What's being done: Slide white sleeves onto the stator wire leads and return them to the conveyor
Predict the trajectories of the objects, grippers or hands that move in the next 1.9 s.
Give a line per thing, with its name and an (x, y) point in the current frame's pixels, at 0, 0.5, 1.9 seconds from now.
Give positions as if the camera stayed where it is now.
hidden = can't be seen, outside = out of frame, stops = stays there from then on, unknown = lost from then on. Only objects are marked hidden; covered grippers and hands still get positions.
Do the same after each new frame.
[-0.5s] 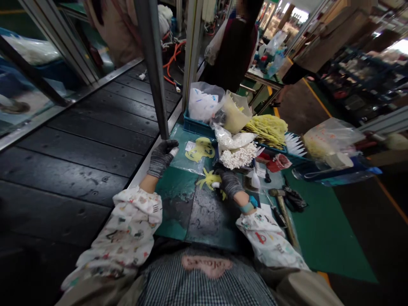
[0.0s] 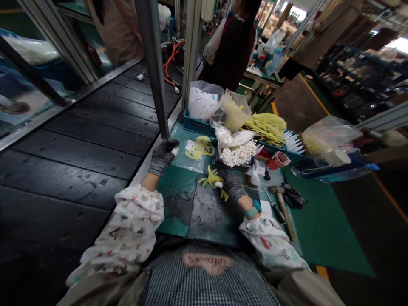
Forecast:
bunch of yellow tape strips: (214, 181) (219, 186) (241, 99)

